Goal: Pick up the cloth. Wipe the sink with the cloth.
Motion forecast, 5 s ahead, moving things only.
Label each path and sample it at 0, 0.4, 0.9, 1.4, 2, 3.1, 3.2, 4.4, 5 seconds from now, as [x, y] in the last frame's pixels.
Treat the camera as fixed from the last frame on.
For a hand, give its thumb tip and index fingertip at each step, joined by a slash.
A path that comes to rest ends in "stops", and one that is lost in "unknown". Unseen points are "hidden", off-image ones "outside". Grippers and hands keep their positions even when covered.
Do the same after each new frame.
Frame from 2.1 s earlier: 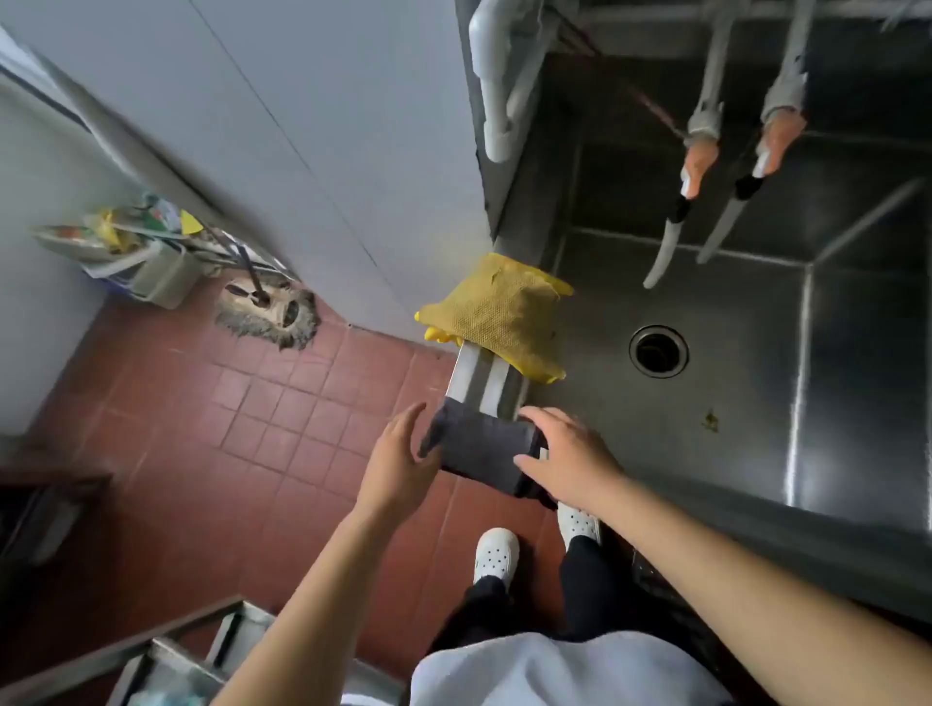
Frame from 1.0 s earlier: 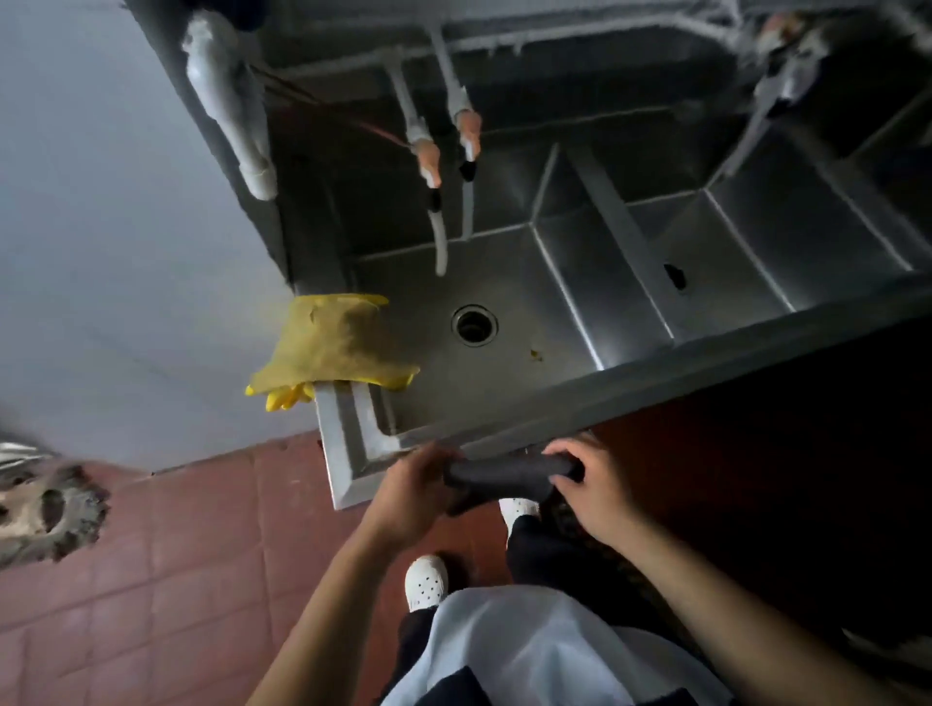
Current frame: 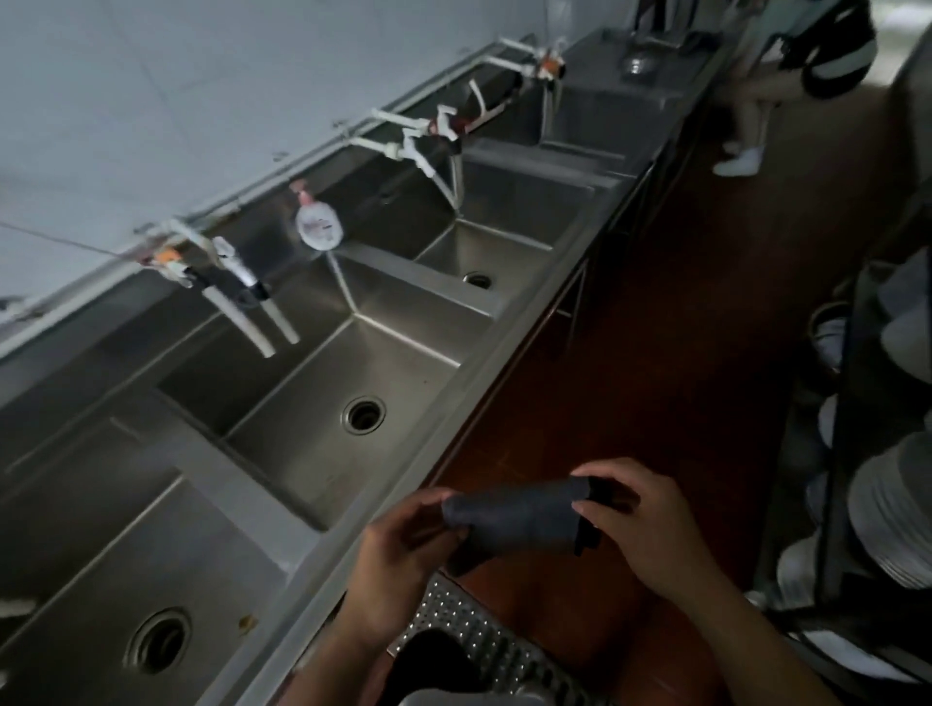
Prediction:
dark grey cloth: [520, 520] [627, 332] [736, 174] [742, 110] [679, 77] [643, 105] [635, 119] [536, 165] [566, 157]
left hand: [462, 532]/[460, 500] [580, 329]/[586, 308] [698, 168]/[709, 147] [718, 106]/[724, 92] [659, 72]/[659, 64] [637, 110]/[624, 110] [626, 125]/[614, 127] [547, 164]/[533, 162] [583, 157]/[574, 154]
right hand: [578, 501]/[575, 474] [671, 339]/[672, 312] [771, 191]/[776, 168] [764, 122]/[762, 108] [697, 78]/[693, 72] [643, 103]/[638, 96] [636, 113]/[630, 108] [581, 96]/[568, 88] [582, 95]/[568, 89]

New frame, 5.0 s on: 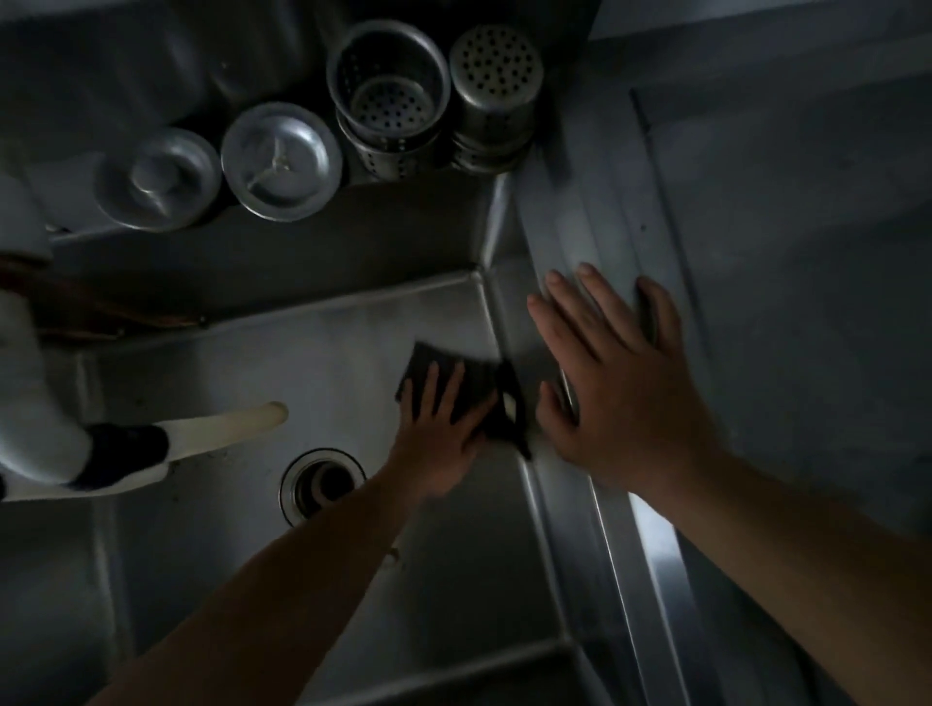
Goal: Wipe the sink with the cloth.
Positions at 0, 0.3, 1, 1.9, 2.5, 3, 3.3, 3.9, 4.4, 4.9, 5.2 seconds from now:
dark grey cloth: [460, 393] [482, 496] [436, 308] [428, 321] [432, 314] [474, 513] [485, 595] [251, 613] [418, 500] [269, 459] [259, 459]
left hand: [484, 442]/[492, 399] [488, 544]/[506, 503] [485, 326]/[463, 280] [482, 312]/[459, 273] [489, 323]/[459, 284] [520, 593]/[520, 515] [486, 674]/[520, 628] [309, 629]/[284, 579] [433, 556]/[454, 510] [323, 483]/[289, 437] [323, 438]/[273, 423]
right hand: [551, 379]/[546, 293] [550, 382]/[543, 294] [554, 379]/[545, 293] [557, 373]/[547, 293] [555, 378]/[552, 288] [536, 692]/[516, 608] outside/[510, 688] outside/[509, 698] outside/[506, 701] outside/[512, 697] outside/[512, 691]

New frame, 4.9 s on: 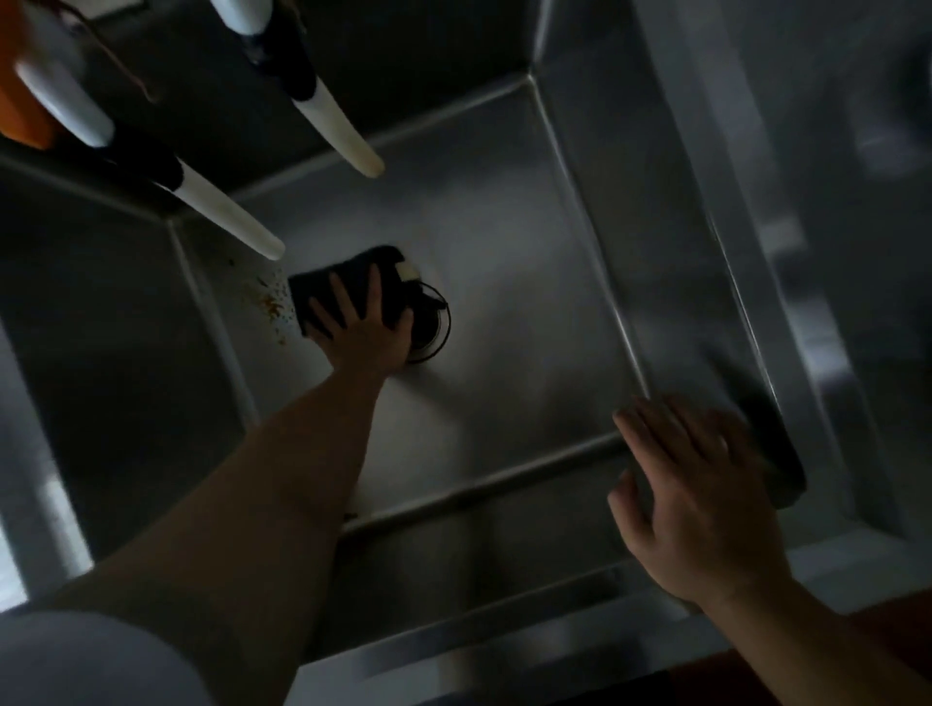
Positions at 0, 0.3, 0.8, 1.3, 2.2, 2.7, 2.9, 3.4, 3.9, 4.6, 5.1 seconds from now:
dark grey cloth: [358, 296] [349, 296] [484, 186] [459, 450] [407, 503] [387, 408] [336, 291] [285, 331] [285, 265] [269, 360] [239, 273]
left hand: [410, 313]/[371, 276] [403, 269]/[354, 266] [550, 230]/[524, 178] [473, 496]/[492, 437] [82, 481]/[14, 427] [73, 481]/[18, 429] [75, 481]/[21, 432] stops
right hand: [621, 474]/[626, 421] [626, 476]/[625, 416] [625, 482]/[627, 425] [625, 479]/[629, 415] [433, 514]/[415, 453] [372, 456]/[367, 407] [302, 332]/[324, 283] [268, 381]/[261, 332] [255, 304]/[266, 261] [271, 421]/[248, 381] [200, 304]/[200, 268]

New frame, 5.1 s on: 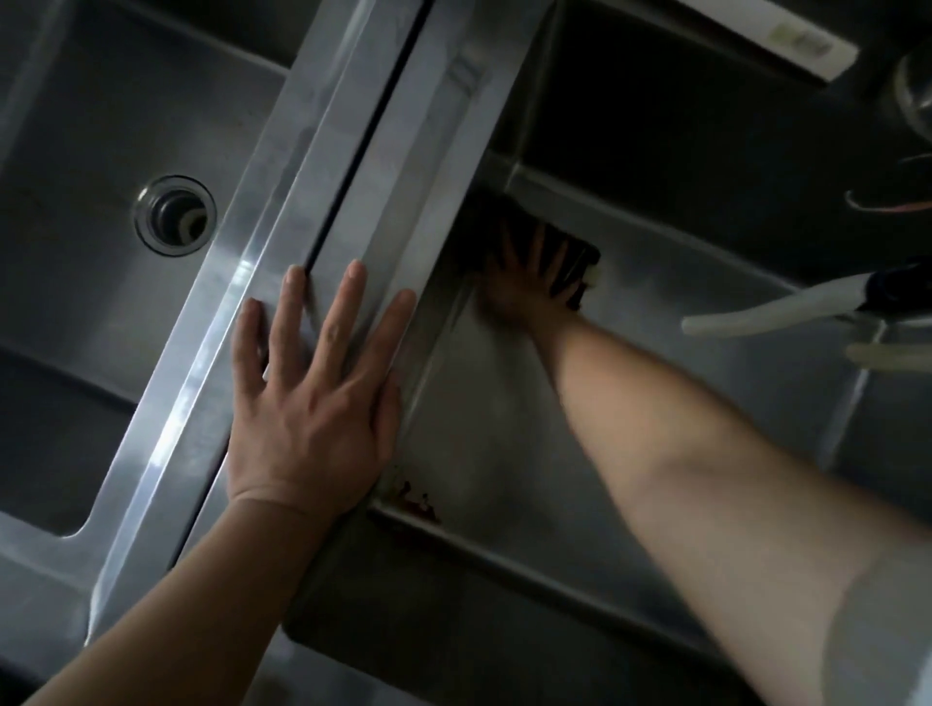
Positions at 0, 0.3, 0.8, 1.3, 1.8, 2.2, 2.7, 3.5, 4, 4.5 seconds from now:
dark grey cloth: [536, 255] [520, 288] [491, 348] [438, 487] [648, 584] [469, 501] [464, 505] [651, 646] outside outside
left hand: [390, 377]/[392, 293] [388, 377]/[392, 296] [393, 376]/[395, 295] [296, 509]/[302, 430] [274, 632]/[200, 594] [275, 632]/[201, 594] [283, 633]/[204, 591] [289, 633]/[203, 589] outside/[132, 665] outside

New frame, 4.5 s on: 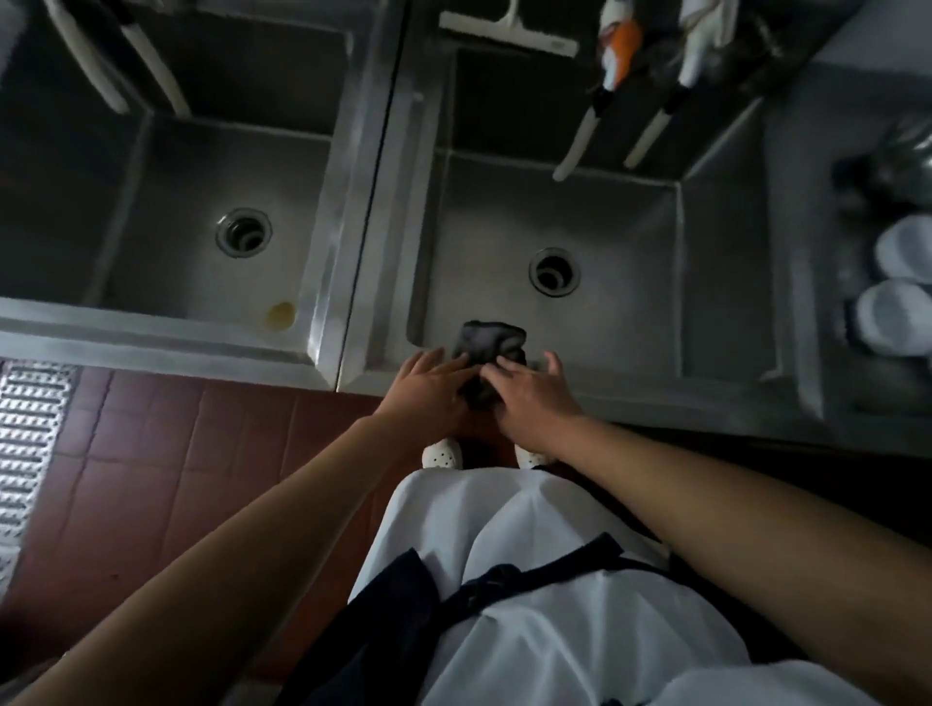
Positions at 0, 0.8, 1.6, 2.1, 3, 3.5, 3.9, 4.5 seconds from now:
dark grey cloth: [489, 351] [780, 389] [604, 359] [426, 343] [455, 319] [526, 293] [490, 123] [374, 111]
left hand: [472, 398]/[484, 359] [621, 400]/[623, 364] [452, 385]/[407, 339] [345, 372]/[329, 329] [314, 367]/[332, 338] [406, 292]/[386, 239] [385, 276]/[364, 226] [370, 265]/[336, 233]
right hand: [499, 400]/[483, 368] [809, 446]/[777, 401] [609, 391]/[587, 374] [401, 379]/[399, 357] [461, 304]/[458, 303] [527, 291]/[524, 295] [476, 140]/[478, 124] [343, 147]/[376, 102]

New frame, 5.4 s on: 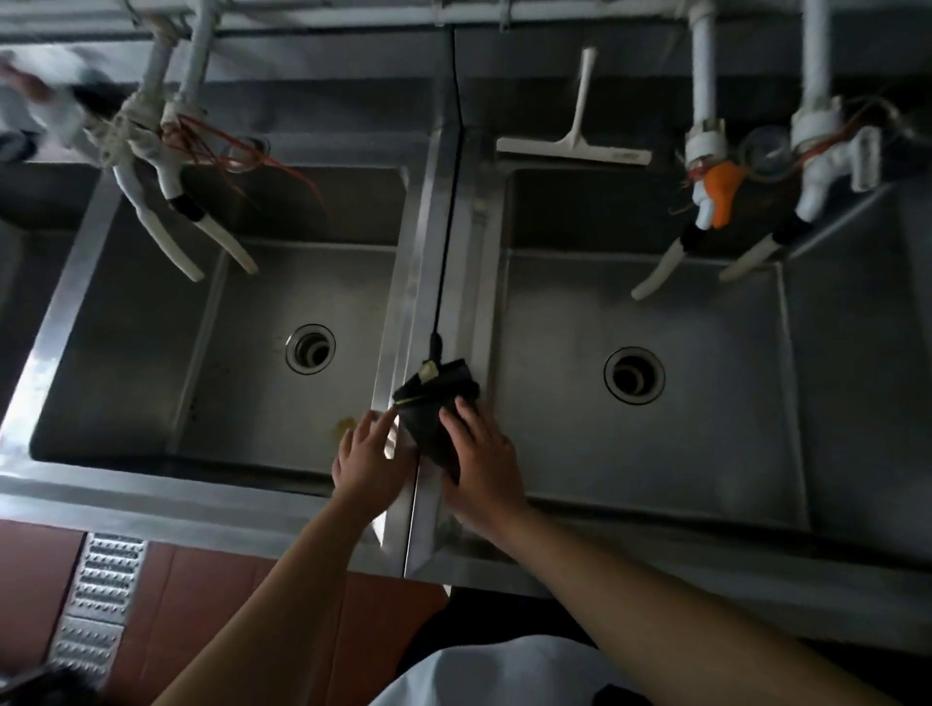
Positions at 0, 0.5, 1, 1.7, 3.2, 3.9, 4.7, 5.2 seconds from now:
dark grey cloth: [435, 408] [476, 458] [556, 454] [532, 258] [543, 293] [583, 451] [678, 306] [634, 460]
left hand: [411, 442]/[392, 402] [456, 449]/[454, 399] [510, 407]/[514, 372] [471, 284]/[460, 248] [470, 287]/[459, 251] [501, 323]/[512, 290] [549, 411]/[548, 373] [544, 420]/[551, 374]
right hand: [442, 461]/[444, 409] [497, 466]/[525, 409] [572, 426]/[566, 413] [520, 279]/[522, 244] [508, 317]/[515, 285] [582, 491]/[562, 461] [646, 314]/[661, 291] [628, 492]/[610, 460]

